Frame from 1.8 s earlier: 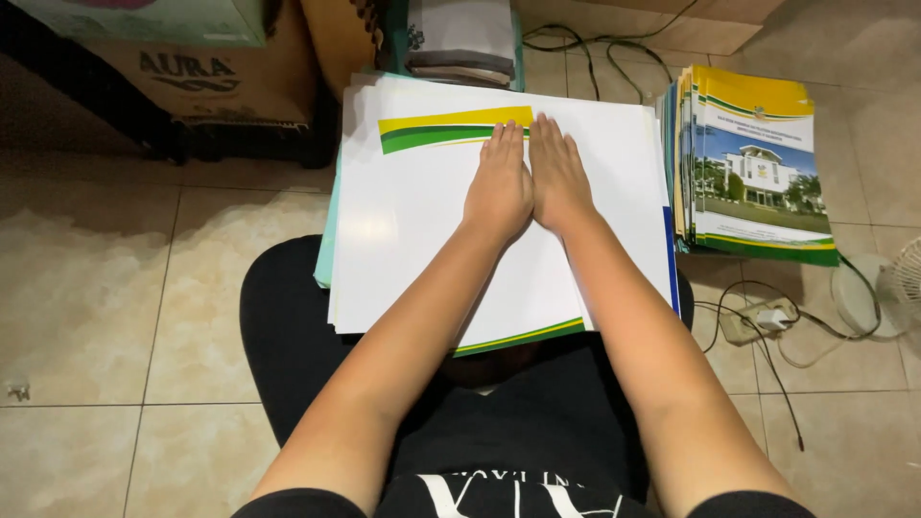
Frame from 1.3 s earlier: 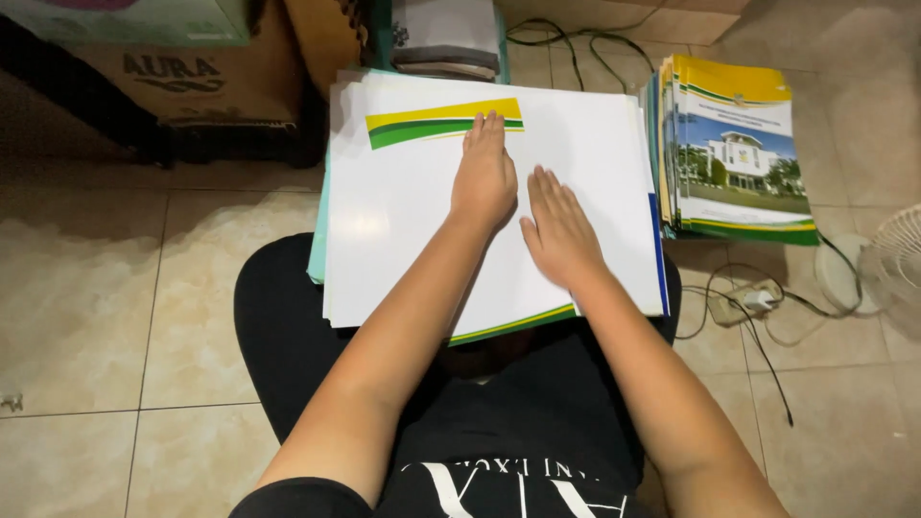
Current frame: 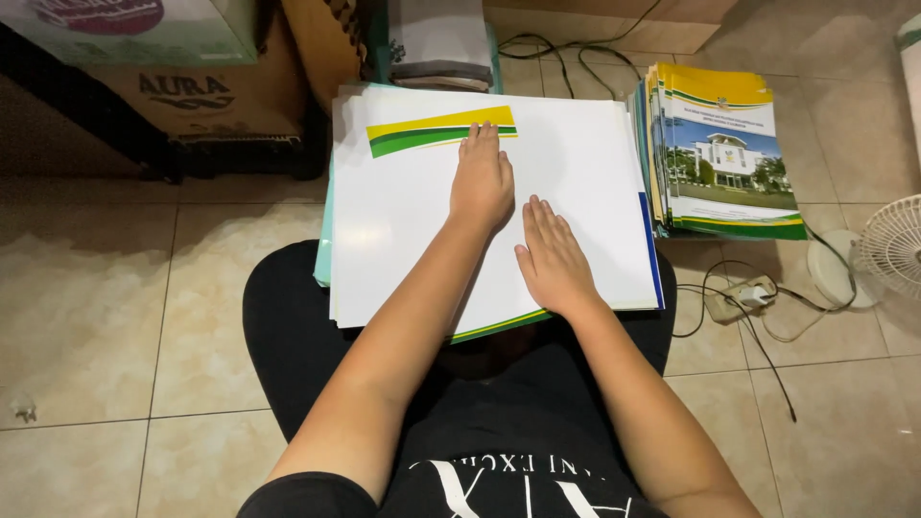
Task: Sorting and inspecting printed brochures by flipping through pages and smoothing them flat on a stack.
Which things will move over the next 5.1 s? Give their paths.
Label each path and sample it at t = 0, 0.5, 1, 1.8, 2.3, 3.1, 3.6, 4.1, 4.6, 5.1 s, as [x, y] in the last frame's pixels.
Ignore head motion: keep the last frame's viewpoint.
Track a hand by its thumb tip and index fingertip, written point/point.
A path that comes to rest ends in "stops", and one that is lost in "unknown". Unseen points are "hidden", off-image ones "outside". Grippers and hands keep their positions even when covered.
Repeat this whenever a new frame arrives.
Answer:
right hand: [518, 243]/[526, 206] [505, 194]/[505, 159] [526, 252]/[535, 214] [521, 245]/[536, 208] [521, 245]/[535, 207] [520, 242]/[535, 205] [516, 235]/[532, 199] unknown

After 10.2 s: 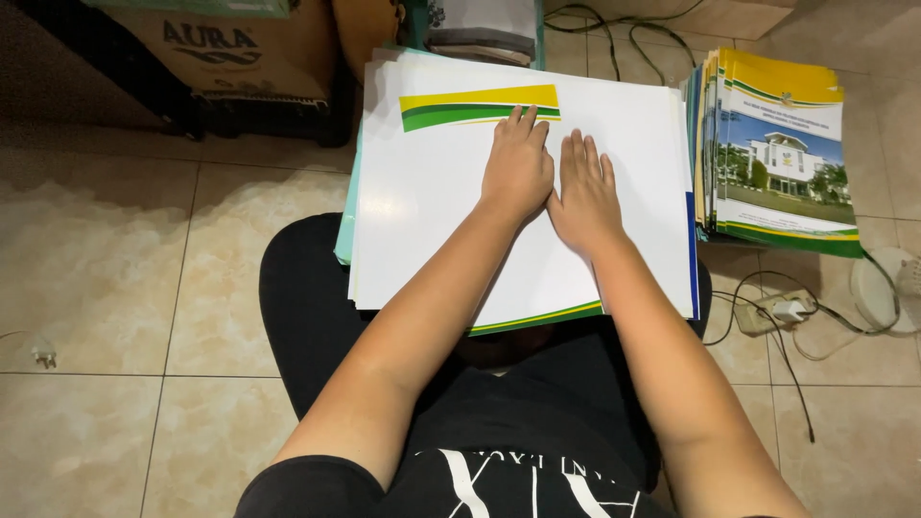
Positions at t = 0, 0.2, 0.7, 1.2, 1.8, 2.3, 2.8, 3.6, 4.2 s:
left hand: [539, 148]/[544, 125] [539, 145]/[543, 124] [558, 157]/[555, 123] [557, 137]/[554, 98] [535, 130]/[534, 88] [538, 137]/[546, 96] [538, 131]/[535, 84] [538, 135]/[533, 86] [537, 128]/[539, 93]
right hand: [550, 182]/[568, 143] [545, 148]/[561, 113] [554, 224]/[572, 185] [563, 246]/[580, 201] [545, 134]/[556, 90] [539, 226]/[564, 179] [530, 123]/[546, 82] [550, 238]/[582, 197] [548, 165]/[571, 124]

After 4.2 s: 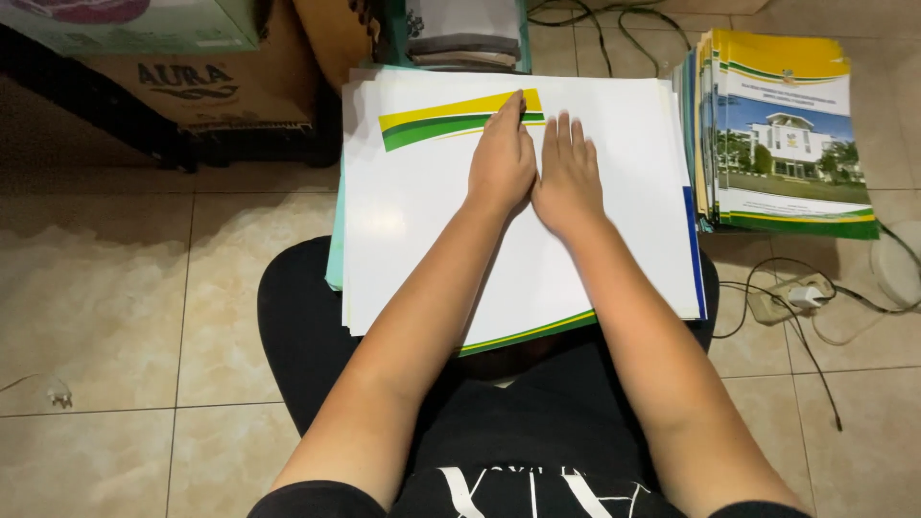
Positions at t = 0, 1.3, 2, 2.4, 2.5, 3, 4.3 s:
white brochure with yellow and green bands: [482, 219] [483, 220] [493, 225] [496, 223] [499, 221] [596, 159] [822, 108]
left hand: [519, 133]/[518, 97] [547, 127]/[538, 85] [537, 194]/[546, 162] [536, 196]/[555, 170] [539, 197]/[562, 178] [604, 283]/[592, 210] [592, 303]/[589, 254]
right hand: [535, 168]/[555, 124] [554, 260]/[578, 213] [555, 298]/[574, 255] [582, 262]/[586, 241] [578, 252]/[576, 251] [643, 263]/[641, 279] [802, 195]/[802, 189]

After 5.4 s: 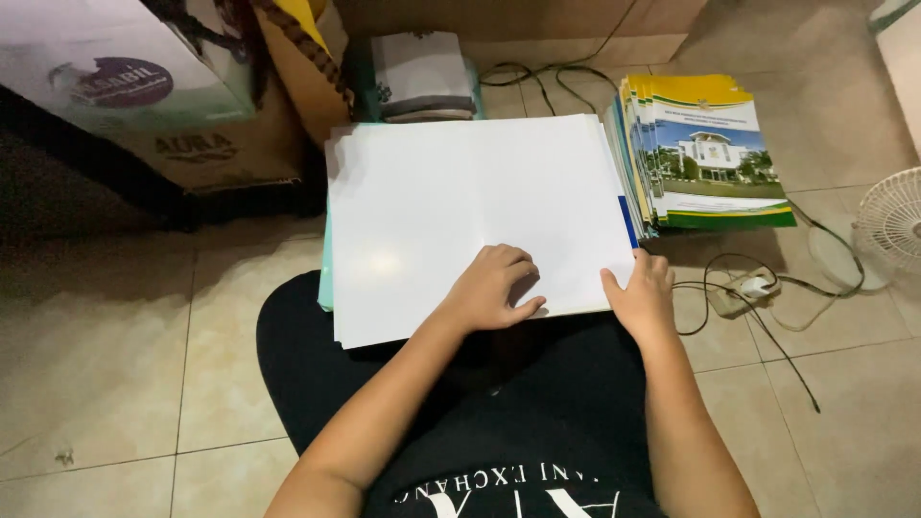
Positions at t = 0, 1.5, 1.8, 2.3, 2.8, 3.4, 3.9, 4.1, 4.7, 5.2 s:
left hand: [543, 302]/[533, 278] [512, 274]/[507, 263] [502, 271]/[501, 256] [507, 275]/[508, 264] stops
right hand: [606, 273]/[638, 254] [654, 265]/[652, 261] [640, 279]/[644, 272] [633, 280]/[642, 269] [626, 285]/[636, 276] [644, 265]/[645, 264] [640, 255]/[632, 236] [619, 257]/[633, 233] [585, 248]/[614, 223] [587, 251]/[613, 229]

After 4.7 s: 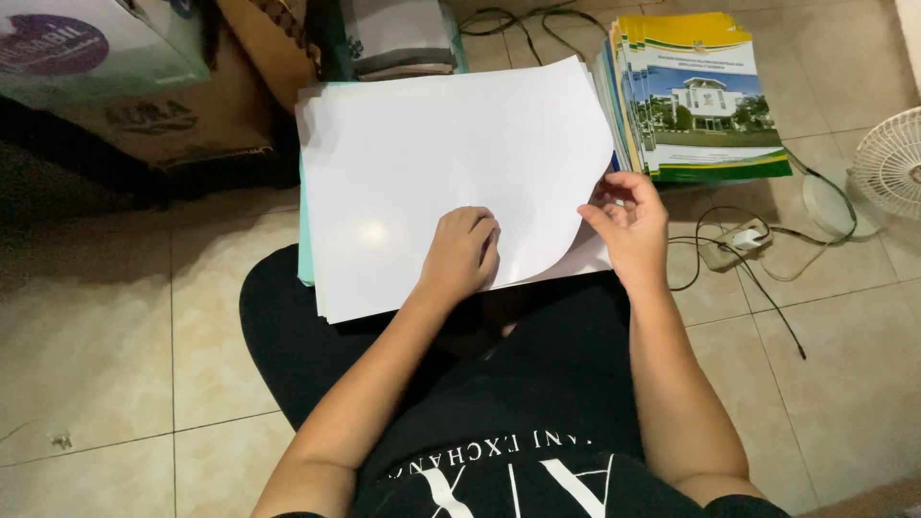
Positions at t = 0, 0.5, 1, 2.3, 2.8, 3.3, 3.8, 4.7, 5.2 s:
white brochure sheet with yellow and green bands: [463, 183] [460, 184] [478, 180] [440, 201] [448, 205] [448, 198] [448, 201] [445, 205] [450, 197]
left hand: [494, 239]/[496, 232] [492, 239]/[496, 233] [493, 258]/[496, 247] [499, 184]/[492, 153] [487, 155]/[491, 131] [475, 152]/[469, 117] [475, 143]/[465, 120] [475, 147]/[461, 121] [471, 149]/[456, 116]
right hand: [574, 207]/[604, 178] [577, 210]/[604, 186] [650, 207]/[652, 204] [518, 234]/[526, 199] [502, 169]/[497, 134] [516, 237]/[517, 200] [478, 134]/[485, 103] [472, 122]/[480, 83] [507, 215]/[507, 178]

